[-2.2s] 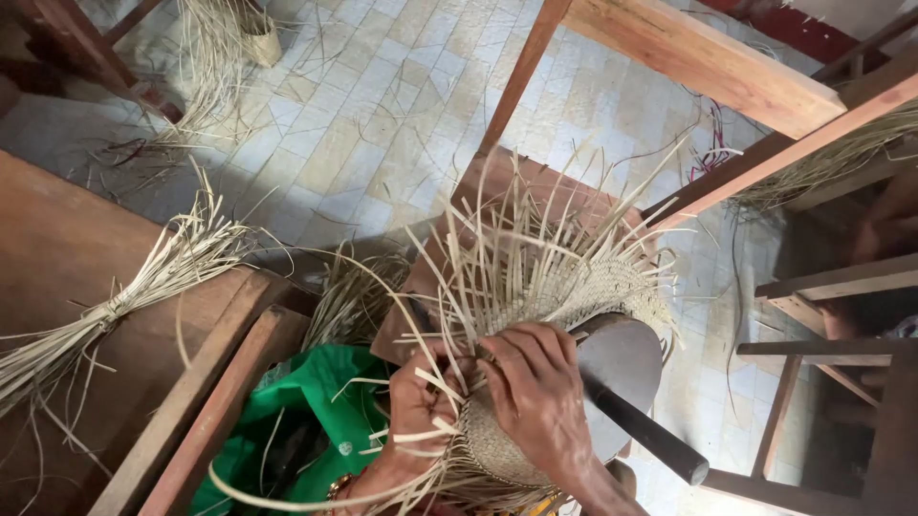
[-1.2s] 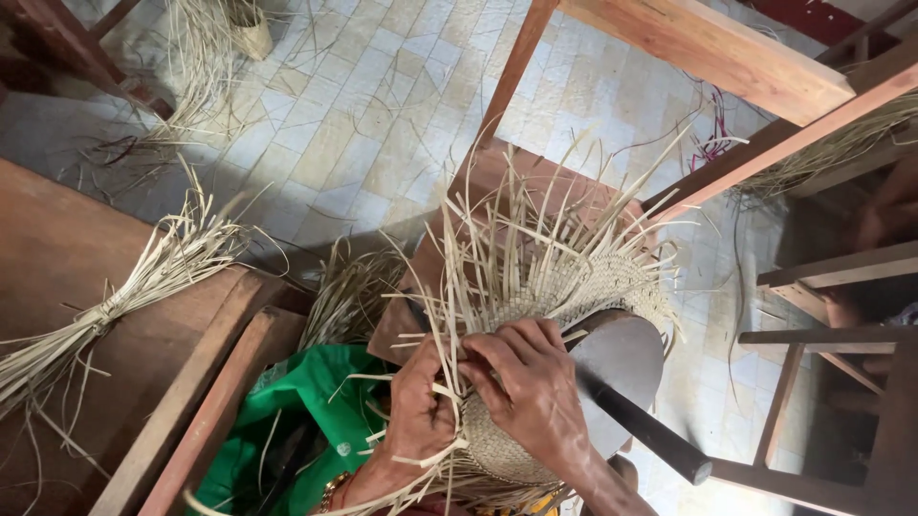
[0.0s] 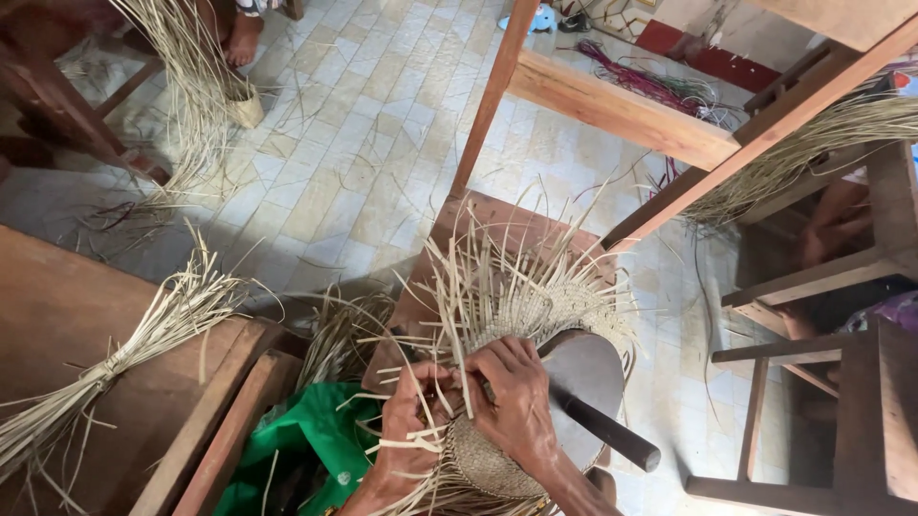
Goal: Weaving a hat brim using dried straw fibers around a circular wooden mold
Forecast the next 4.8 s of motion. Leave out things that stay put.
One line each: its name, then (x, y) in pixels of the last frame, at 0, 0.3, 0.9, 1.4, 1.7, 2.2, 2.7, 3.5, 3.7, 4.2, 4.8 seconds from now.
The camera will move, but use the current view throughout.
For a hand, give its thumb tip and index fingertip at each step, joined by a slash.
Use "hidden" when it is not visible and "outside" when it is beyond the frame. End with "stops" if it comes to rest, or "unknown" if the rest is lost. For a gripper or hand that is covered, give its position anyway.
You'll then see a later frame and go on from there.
left hand: (455, 393)/(447, 377) (457, 410)/(454, 385) (452, 394)/(459, 379) (457, 404)/(458, 376) (451, 408)/(458, 380) (441, 387)/(453, 378) (448, 394)/(447, 363) (446, 383)/(456, 376) (451, 381)/(453, 381) (449, 387)/(457, 382) (450, 373)/(453, 374)
right hand: (473, 371)/(470, 370) (466, 370)/(471, 369) (460, 389)/(481, 363) (471, 389)/(481, 388) (474, 386)/(480, 386) (474, 381)/(485, 384) (504, 387)/(499, 389) (610, 392)/(679, 377) (465, 397)/(473, 373) (455, 397)/(465, 387) (465, 371)/(450, 350)

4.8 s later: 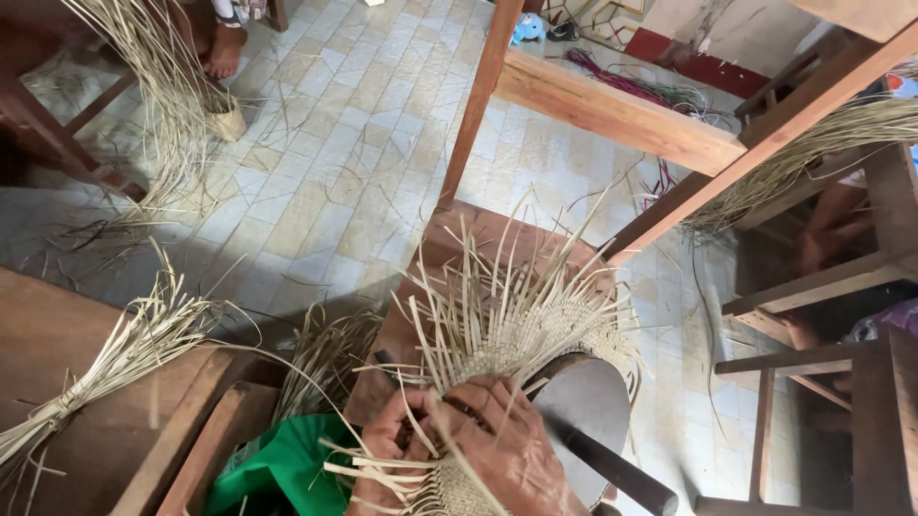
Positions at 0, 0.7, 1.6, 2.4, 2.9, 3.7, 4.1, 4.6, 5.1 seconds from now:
left hand: (434, 413)/(439, 411) (435, 439)/(438, 403) (422, 398)/(437, 403) (435, 388)/(448, 396) (435, 423)/(434, 406) (426, 417)/(437, 400) (426, 416)/(437, 408) (437, 416)/(434, 399) (448, 410)/(429, 387)
right hand: (449, 415)/(430, 392) (466, 403)/(458, 395) (495, 404)/(470, 399) (454, 414)/(453, 393) (461, 395)/(455, 395) (456, 396)/(457, 399) (451, 396)/(458, 398) (456, 397)/(446, 407) (483, 365)/(492, 361)

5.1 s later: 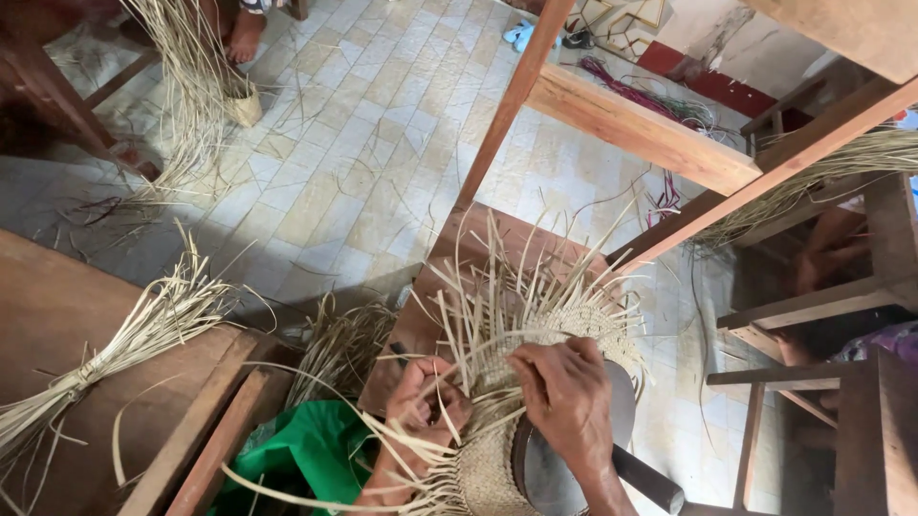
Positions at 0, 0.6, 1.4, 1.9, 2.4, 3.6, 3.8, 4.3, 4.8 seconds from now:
left hand: (471, 401)/(454, 379) (460, 404)/(472, 395) (460, 389)/(460, 395) (470, 391)/(465, 395) (447, 417)/(456, 389) (467, 389)/(467, 387) (470, 386)/(463, 368) (449, 401)/(472, 389) (463, 407)/(472, 378)
right hand: (509, 361)/(518, 357) (478, 398)/(475, 390) (475, 405)/(474, 395) (476, 439)/(469, 420) (470, 402)/(466, 376) (486, 391)/(506, 394) (499, 366)/(512, 373) (509, 378)/(521, 365) (484, 383)/(482, 364)

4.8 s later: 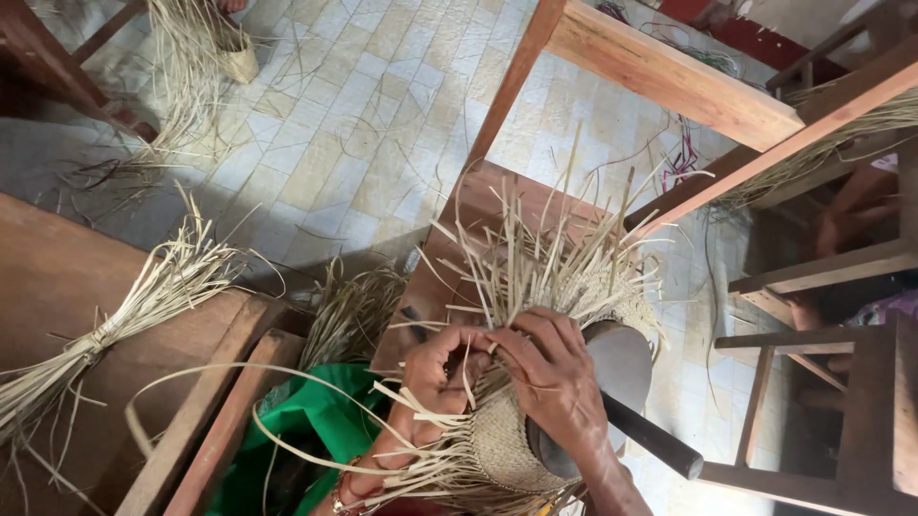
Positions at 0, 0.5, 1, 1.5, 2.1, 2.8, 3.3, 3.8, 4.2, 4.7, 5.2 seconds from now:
left hand: (477, 375)/(485, 346) (482, 361)/(491, 352) (485, 354)/(487, 352) (479, 350)/(491, 345) (485, 354)/(488, 337) (494, 350)/(498, 343) (490, 340)/(494, 337) (486, 342)/(489, 333) (478, 347)/(494, 341) (476, 354)/(489, 334) (496, 347)/(503, 337)
right hand: (498, 351)/(497, 332) (509, 348)/(513, 348) (509, 348)/(518, 346) (555, 330)/(556, 320) (495, 334)/(506, 329) (511, 337)/(510, 337) (505, 328)/(518, 335) (543, 305)/(580, 284) (511, 341)/(504, 338) (492, 338)/(501, 334) (514, 327)/(515, 316)

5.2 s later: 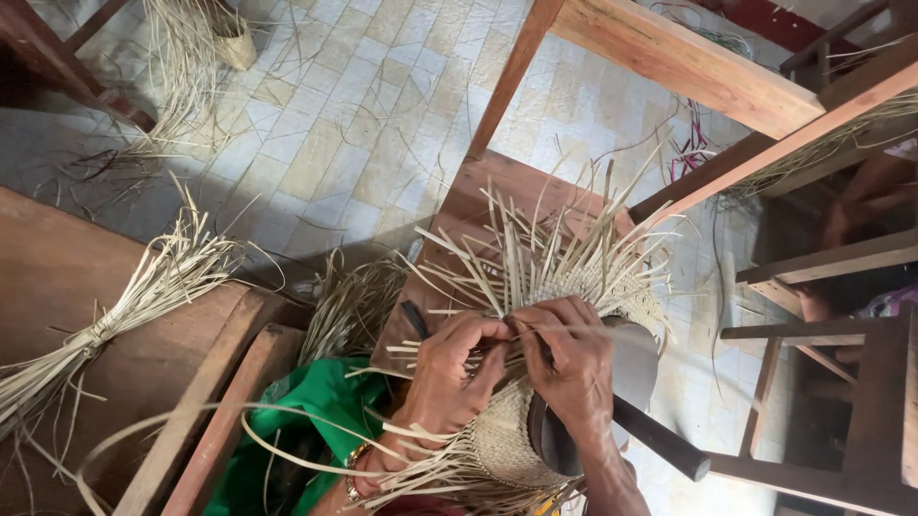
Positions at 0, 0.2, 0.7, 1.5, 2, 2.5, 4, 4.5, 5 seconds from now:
left hand: (500, 347)/(506, 337) (500, 343)/(505, 339) (503, 341)/(504, 342) (497, 338)/(498, 338) (499, 333)/(497, 336) (497, 335)/(497, 326) (505, 348)/(513, 331) (497, 330)/(499, 325) (502, 328)/(497, 325)
right hand: (518, 326)/(519, 315) (522, 344)/(521, 340) (506, 365)/(522, 358) (518, 349)/(531, 350) (526, 331)/(539, 337) (588, 321)/(608, 323) (520, 318)/(523, 316) (523, 333)/(538, 333) (516, 340)/(526, 344)

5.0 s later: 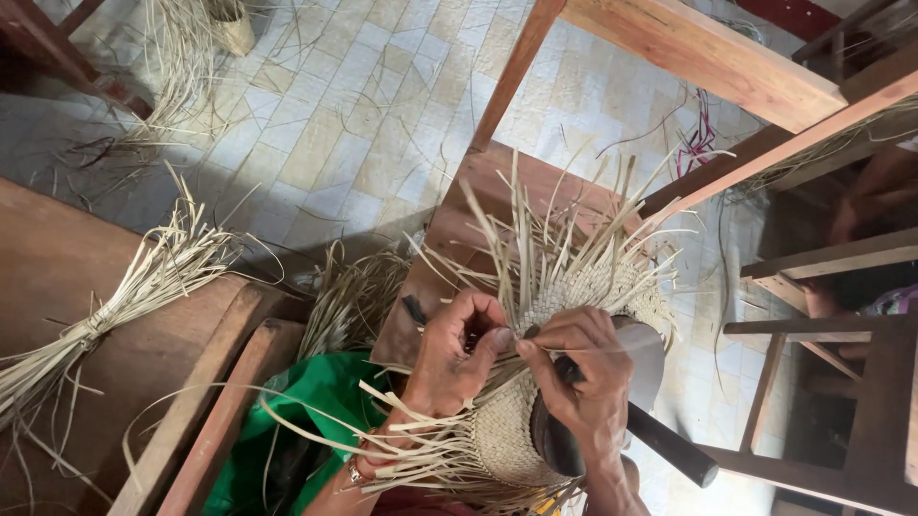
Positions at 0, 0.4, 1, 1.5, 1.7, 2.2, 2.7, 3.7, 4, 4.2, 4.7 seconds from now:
partly woven straw hat: (556, 348) (555, 349) (572, 387) (576, 430) (569, 440) (556, 437) (550, 436) (531, 438) (527, 423) (526, 414) (514, 422)
dark round wooden mold with handle: (598, 396) (598, 396) (601, 405) (605, 432) (596, 440) (591, 440) (588, 432) (589, 411) stops
left hand: (507, 329)/(501, 326) (508, 323)/(503, 321) (504, 344)/(509, 333) (484, 413)/(486, 391) (461, 432)/(447, 405) (453, 396)/(441, 375) (454, 392)/(457, 392) (443, 409)/(445, 412) (449, 403)/(452, 398) (456, 398)/(458, 396) (448, 401)/(451, 413)
right hand: (520, 343)/(531, 347) (587, 337)/(607, 334) (711, 442)/(695, 478) outside outside (721, 487)/outside (705, 476)/(676, 508) (448, 415)/(444, 414) (447, 402)/(448, 393) (453, 384)/(456, 384) (479, 404)/(428, 408)

